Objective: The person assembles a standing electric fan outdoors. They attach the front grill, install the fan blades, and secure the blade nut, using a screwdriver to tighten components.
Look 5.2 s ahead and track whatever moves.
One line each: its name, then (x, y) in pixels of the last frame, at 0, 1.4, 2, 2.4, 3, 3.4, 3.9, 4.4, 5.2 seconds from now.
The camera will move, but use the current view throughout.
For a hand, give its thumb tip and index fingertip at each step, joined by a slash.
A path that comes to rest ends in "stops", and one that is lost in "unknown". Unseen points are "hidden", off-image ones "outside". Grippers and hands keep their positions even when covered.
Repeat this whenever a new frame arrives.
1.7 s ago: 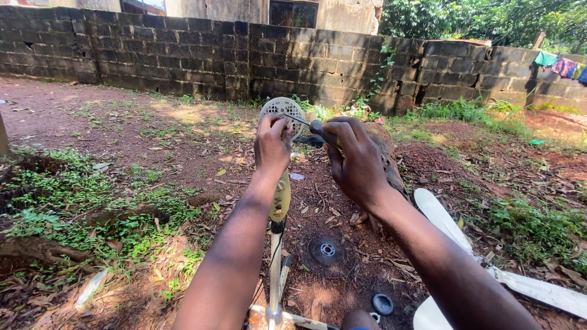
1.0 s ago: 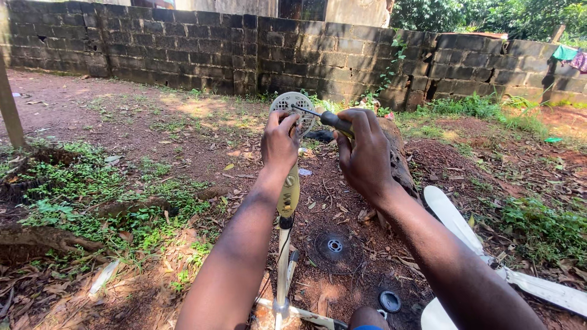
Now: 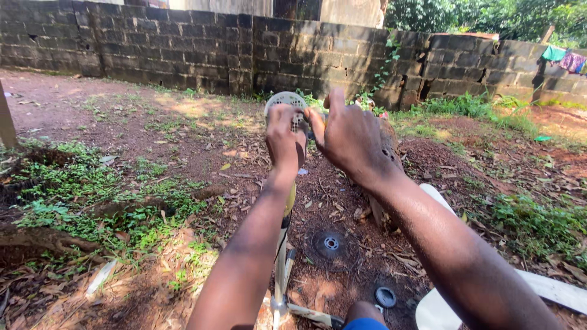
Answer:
black and yellow screwdriver: (309, 118) (306, 121) (306, 116) (307, 124) (318, 117) (311, 112) (314, 111) (312, 119) (310, 133)
left hand: (299, 122)/(298, 112) (297, 121)/(268, 108) (301, 117)/(292, 116) (300, 117)/(295, 126) (282, 101)/(280, 92) (263, 71)/(293, 88) (280, 83)/(293, 86) (285, 99)/(291, 80) (279, 92)/(290, 90)
right hand: (308, 111)/(331, 105) (313, 140)/(309, 118) (317, 133)/(312, 116) (313, 136)/(312, 120) (320, 131)/(321, 117) (322, 129)/(325, 112) (316, 123)/(332, 103) (317, 134)/(330, 118) (319, 152)/(330, 136)

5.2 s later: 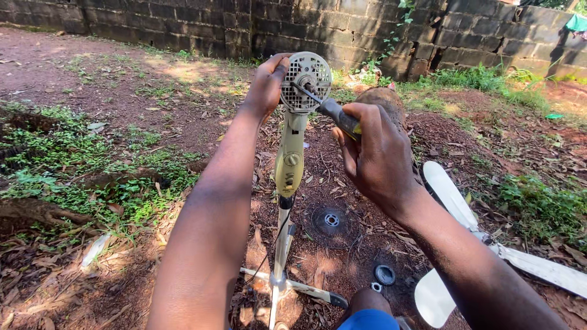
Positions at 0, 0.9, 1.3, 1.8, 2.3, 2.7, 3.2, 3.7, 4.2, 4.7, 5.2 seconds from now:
black and yellow screwdriver: (327, 107) (326, 103) (322, 102) (330, 99) (322, 100) (315, 105) (315, 101) (309, 93) (305, 87) (318, 98) (313, 103)
right hand: (336, 131)/(351, 112) (330, 120)/(339, 107) (333, 110)/(351, 92) (335, 113)/(349, 95) (320, 110)/(340, 91) (311, 124)/(328, 94) (313, 115)/(328, 95) (315, 125)/(319, 114) (324, 96)/(325, 88) (332, 114)/(329, 89) (315, 120)/(326, 92)

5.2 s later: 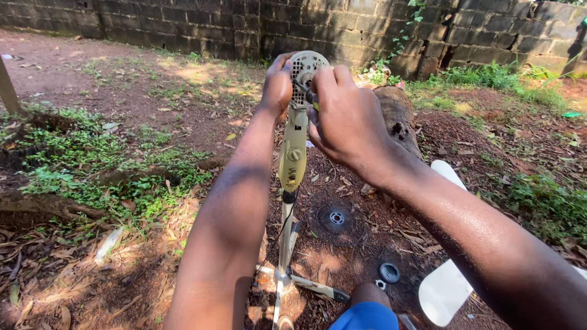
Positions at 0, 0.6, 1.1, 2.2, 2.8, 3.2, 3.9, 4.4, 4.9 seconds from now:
black and yellow screwdriver: (311, 97) (382, 109) (374, 107) (354, 107) (341, 92) (350, 93) (348, 108) (365, 135) (339, 268)
left hand: (289, 61)/(300, 57) (304, 79)/(299, 56) (305, 74)/(297, 61) (312, 61)/(302, 57) (318, 59)/(313, 57) (316, 55)/(315, 55) (290, 88)/(272, 69) (251, 230)/(276, 215) (251, 253)/(277, 237)
right hand: (313, 114)/(323, 87) (384, 126)/(397, 110) (375, 125)/(390, 111) (356, 129)/(356, 112) (350, 111)/(349, 101) (351, 100)/(362, 83) (343, 123)/(352, 113) (362, 159)/(380, 144) (330, 264)/(320, 265)

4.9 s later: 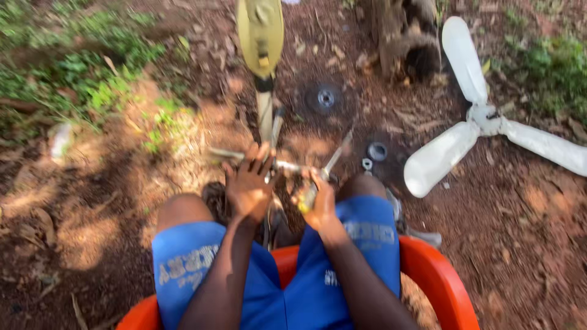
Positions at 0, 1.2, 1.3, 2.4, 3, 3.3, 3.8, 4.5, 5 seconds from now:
black and yellow screwdriver: (325, 174) (310, 189) (304, 186) (328, 110) (319, 157) (317, 147) (330, 143) (471, 214) (437, 199)
black wire fan grill with open hub: (325, 97) (325, 97) (325, 97) (325, 97) (325, 97) (325, 97) (330, 87) (399, 148) (325, 146)
left hand: (224, 162)/(255, 143) (261, 168)/(287, 164) (255, 170)/(284, 164) (294, 120)/(309, 127) (299, 158)/(300, 160) (288, 165)/(287, 168) (305, 121)/(286, 124) (318, 160)/(311, 142) (166, 110)/(167, 71)
right hand: (315, 170)/(305, 171) (308, 181)/(289, 180) (303, 174)/(288, 177) (328, 100)/(320, 101) (322, 150)/(319, 149) (321, 137)/(317, 141) (326, 133)/(325, 134) (477, 194)/(462, 195) (438, 171)/(421, 170)

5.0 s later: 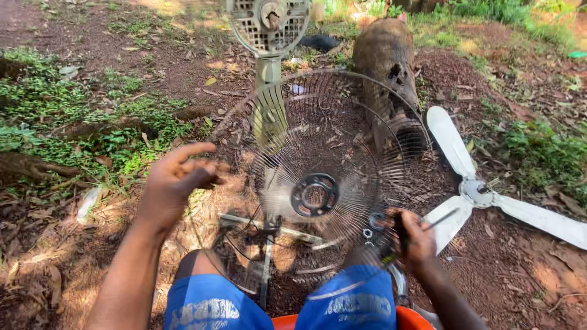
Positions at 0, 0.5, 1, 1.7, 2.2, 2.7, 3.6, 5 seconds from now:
black and yellow screwdriver: (410, 237) (422, 223) (436, 207) (404, 128) (396, 111) (397, 99) (397, 87) (324, 246)
black wire fan grill with open hub: (315, 195) (350, 155) (358, 131) (288, 63) (285, 50) (284, 53) (286, 47) (231, 127)
left hand: (211, 173)/(212, 150) (232, 195)/(233, 189) (215, 151)/(224, 150) (149, 94)/(150, 87) (157, 87)/(160, 82) (168, 90)/(170, 87) (173, 83)/(178, 80) (230, 233)/(250, 222)
right hand: (407, 213)/(395, 214) (364, 179)/(346, 180) (446, 187)/(421, 185) (393, 100)/(391, 92) (386, 87)/(381, 80) (383, 78)/(378, 73) (381, 71)/(376, 67) (328, 210)/(313, 210)

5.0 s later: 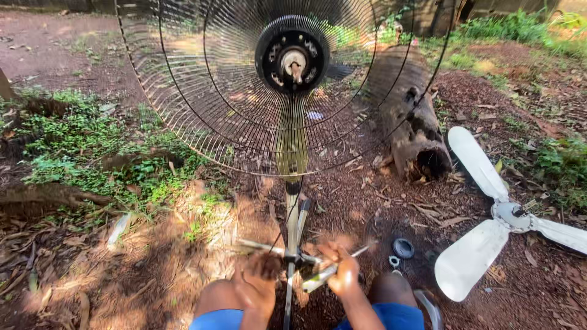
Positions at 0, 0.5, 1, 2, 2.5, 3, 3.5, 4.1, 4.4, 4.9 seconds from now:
black and yellow screwdriver: (334, 269) (320, 256) (318, 258) (322, 251) (364, 207) (389, 267) (364, 236) (369, 210) (379, 194) (303, 79)
white plastic ring nut: (394, 261) (394, 261) (394, 261) (394, 261) (394, 261) (394, 261) (366, 203) (375, 165) (358, 167) (289, 70)
left hand: (237, 252)/(257, 241) (235, 243)/(265, 224) (286, 274)/(286, 263) (290, 270)/(289, 255) (341, 217)/(344, 219) (333, 233)/(346, 243) (323, 230)/(338, 239) (319, 224)/(326, 226) (317, 225)/(326, 218) (261, 91)/(256, 78)
right hand: (338, 231)/(323, 231) (324, 228)/(297, 215) (326, 236)/(309, 229) (324, 232)/(313, 234) (365, 197)/(358, 198) (387, 258)/(385, 271) (355, 239)/(360, 235) (348, 209)/(360, 189) (345, 194)/(364, 158) (286, 88)/(301, 44)

